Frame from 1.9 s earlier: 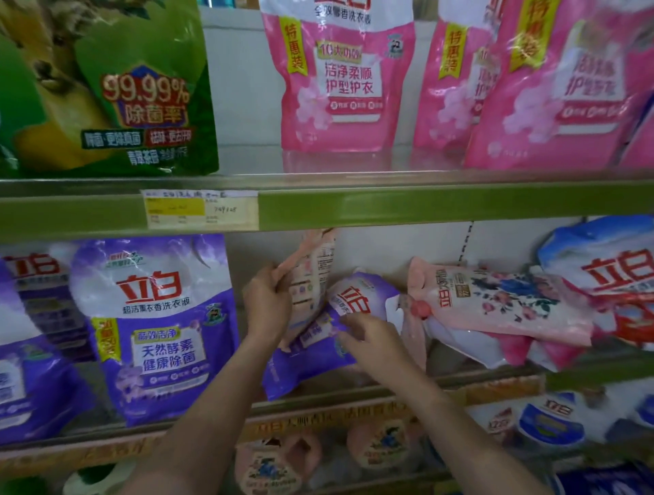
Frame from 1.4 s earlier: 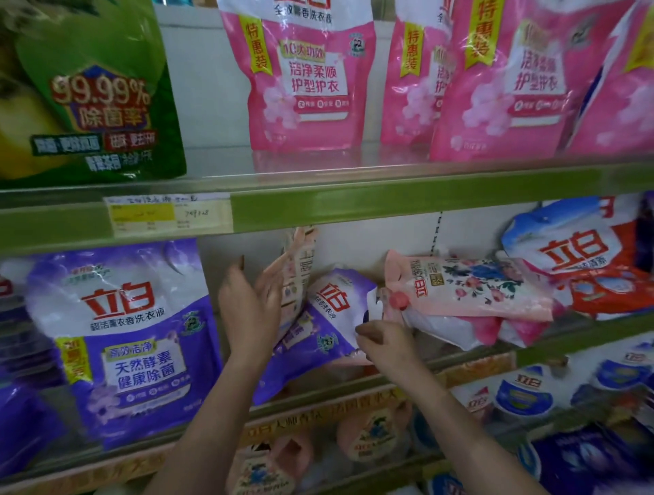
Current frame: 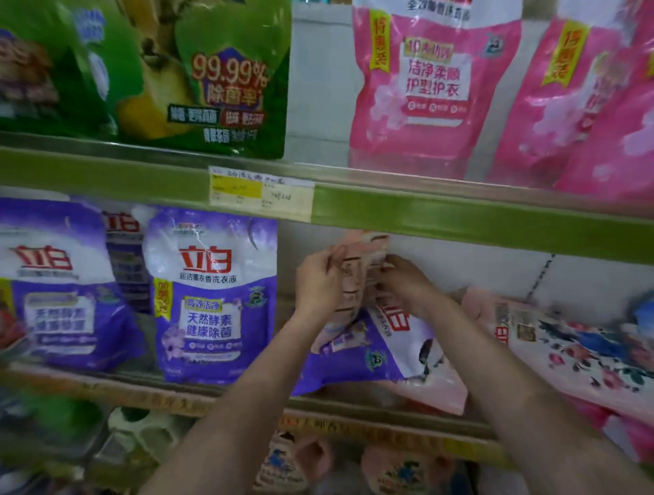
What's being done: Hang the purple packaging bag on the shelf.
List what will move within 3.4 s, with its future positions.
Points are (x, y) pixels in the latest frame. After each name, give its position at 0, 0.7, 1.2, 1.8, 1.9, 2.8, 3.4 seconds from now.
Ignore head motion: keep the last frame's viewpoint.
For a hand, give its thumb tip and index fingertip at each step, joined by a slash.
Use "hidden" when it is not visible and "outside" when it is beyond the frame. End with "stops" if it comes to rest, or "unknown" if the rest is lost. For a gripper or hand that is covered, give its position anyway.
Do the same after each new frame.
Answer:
peach floral detergent pouch: (349, 286) (351, 270) (361, 269) stops
purple detergent pouch: (363, 347) (363, 347) (362, 335) (334, 289) (323, 293) (301, 294) (353, 302)
peach floral detergent pouch: (434, 388) (434, 388) (434, 388) (434, 388) (385, 349) (412, 338) (434, 326)
left hand: (340, 246)/(342, 264) (317, 236)/(310, 240) (391, 370)/(394, 320) (308, 265)/(319, 267) (292, 269)/(305, 272) (267, 280)/(281, 293) (320, 295)/(332, 296)
right hand: (369, 275)/(365, 271) (374, 258)/(377, 259) (412, 279)/(406, 281) (416, 317)/(416, 303) (374, 356)/(384, 329) (413, 303)/(407, 313) (474, 323)/(457, 318)

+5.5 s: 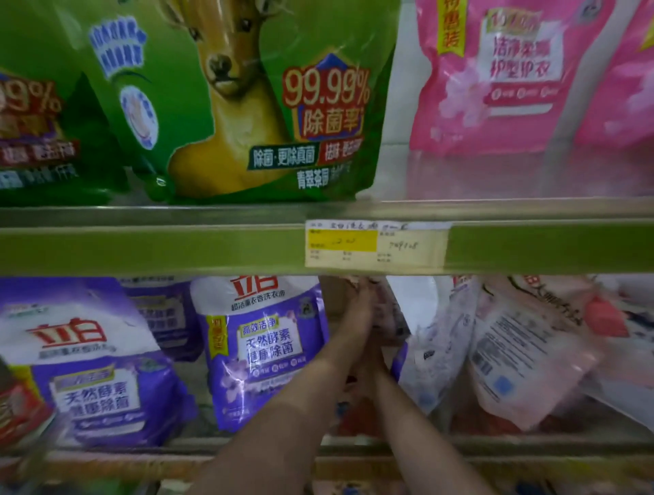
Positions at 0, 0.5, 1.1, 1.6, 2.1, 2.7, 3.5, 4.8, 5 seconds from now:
purple detergent pouch: (434, 337) (434, 337) (434, 337) (434, 337) (434, 337) (434, 337) (477, 335) (287, 348) (284, 346)
purple detergent pouch: (264, 342) (264, 342) (278, 338) (288, 335) (298, 306) (298, 303) (349, 294) stops

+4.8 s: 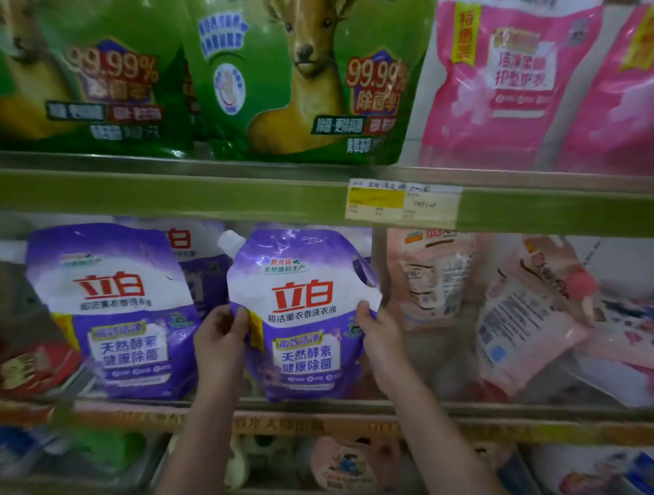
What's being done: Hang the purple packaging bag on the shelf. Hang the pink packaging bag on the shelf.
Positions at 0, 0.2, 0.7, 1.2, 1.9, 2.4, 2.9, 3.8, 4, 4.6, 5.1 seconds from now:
peach floral detergent pouch: (431, 276) (431, 276) (431, 276) (431, 276) (431, 276) (477, 285) (529, 295) outside (577, 333) (472, 308) (489, 340)
peach floral detergent pouch: (531, 316) (531, 316) (531, 316) (554, 295) (507, 316) (510, 321) (482, 318) (451, 289) (438, 295) (515, 275) (479, 269)
left hand: (241, 310)/(247, 315) (263, 323)/(244, 309) (437, 395)/(438, 377) (574, 361)/(518, 308) (443, 327)/(469, 329) (485, 351)/(460, 334) (445, 340)/(451, 332) (427, 260)/(423, 264) (414, 233)/(430, 233) (540, 383)/(477, 331) (497, 369)/(519, 361)
right hand: (355, 302)/(343, 310) (360, 312)/(351, 308) (500, 370)/(495, 364) (581, 320)/(571, 315) (544, 310)/(544, 304) unknown

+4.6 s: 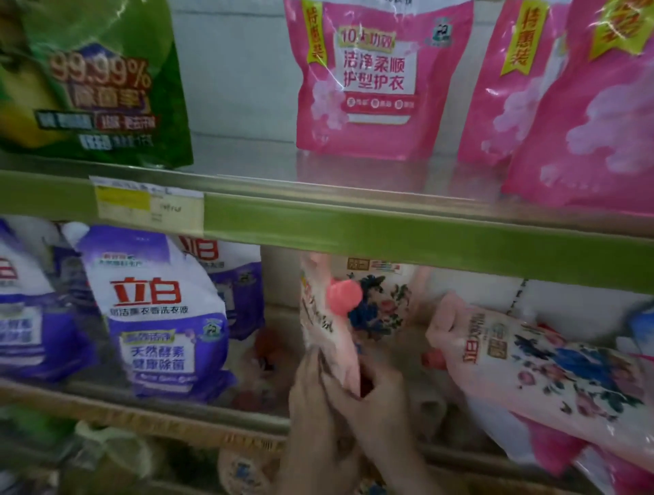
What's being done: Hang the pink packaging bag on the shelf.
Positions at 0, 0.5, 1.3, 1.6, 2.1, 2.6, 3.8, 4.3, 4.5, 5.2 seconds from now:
peach floral detergent pouch: (332, 327) (323, 366) (342, 335) (352, 341) (358, 347) stops
peach floral detergent pouch: (380, 296) (374, 287) (422, 301) (444, 308) stops
peach floral detergent pouch: (552, 378) (552, 378) (552, 378) (552, 378) (552, 378) (543, 374) (589, 404) outside outside (614, 366)
bright pink detergent pouch: (526, 437) (526, 437) (526, 437) (526, 437) (526, 437) (526, 437) (526, 437) (526, 437) (526, 437) (588, 402)
left hand: (370, 418)/(331, 352) (322, 396)/(326, 390) (274, 316)/(290, 331) (290, 325)/(304, 340) (299, 332)/(303, 338) (473, 444)/(482, 471) (552, 421)/(572, 444) outside (634, 375)/(651, 399) (480, 334)/(462, 338)
right hand: (318, 377)/(326, 381) (329, 294)/(321, 294) (408, 318)/(397, 322) (421, 336)/(410, 343) (434, 344)/(421, 341) (602, 341)/(586, 335) (621, 352)/outside outside outside (605, 399)/(587, 374)

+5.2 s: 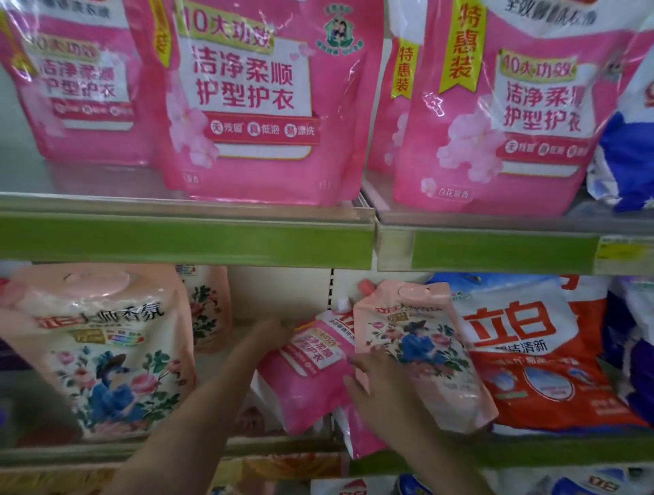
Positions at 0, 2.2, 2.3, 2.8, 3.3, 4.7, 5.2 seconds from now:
bright pink detergent pouch: (307, 367) hidden hidden outside outside outside outside
left hand: (290, 323)/(282, 330) outside outside outside outside outside outside
right hand: (343, 363)/(342, 343) outside outside outside/(3, 90) outside outside outside

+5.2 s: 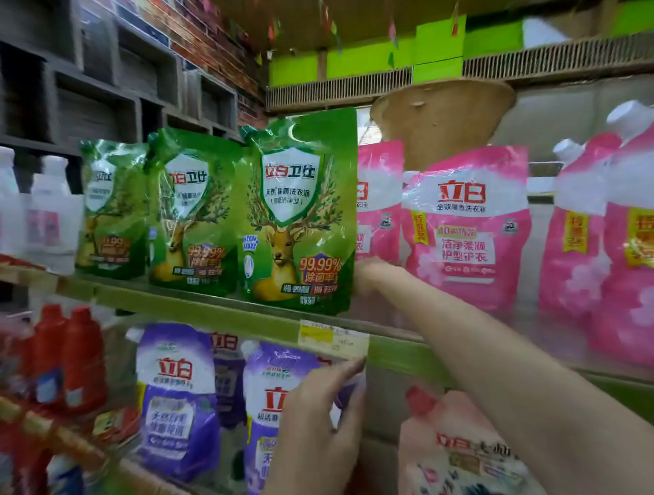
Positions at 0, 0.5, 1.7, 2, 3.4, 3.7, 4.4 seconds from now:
bright pink detergent pouch: (376, 209) (377, 209) (397, 243) stops
left hand: (364, 385)/(372, 350) (377, 368)/(382, 334) outside outside outside unknown
right hand: (349, 282)/(348, 272) (331, 274)/(333, 269) outside outside outside outside outside

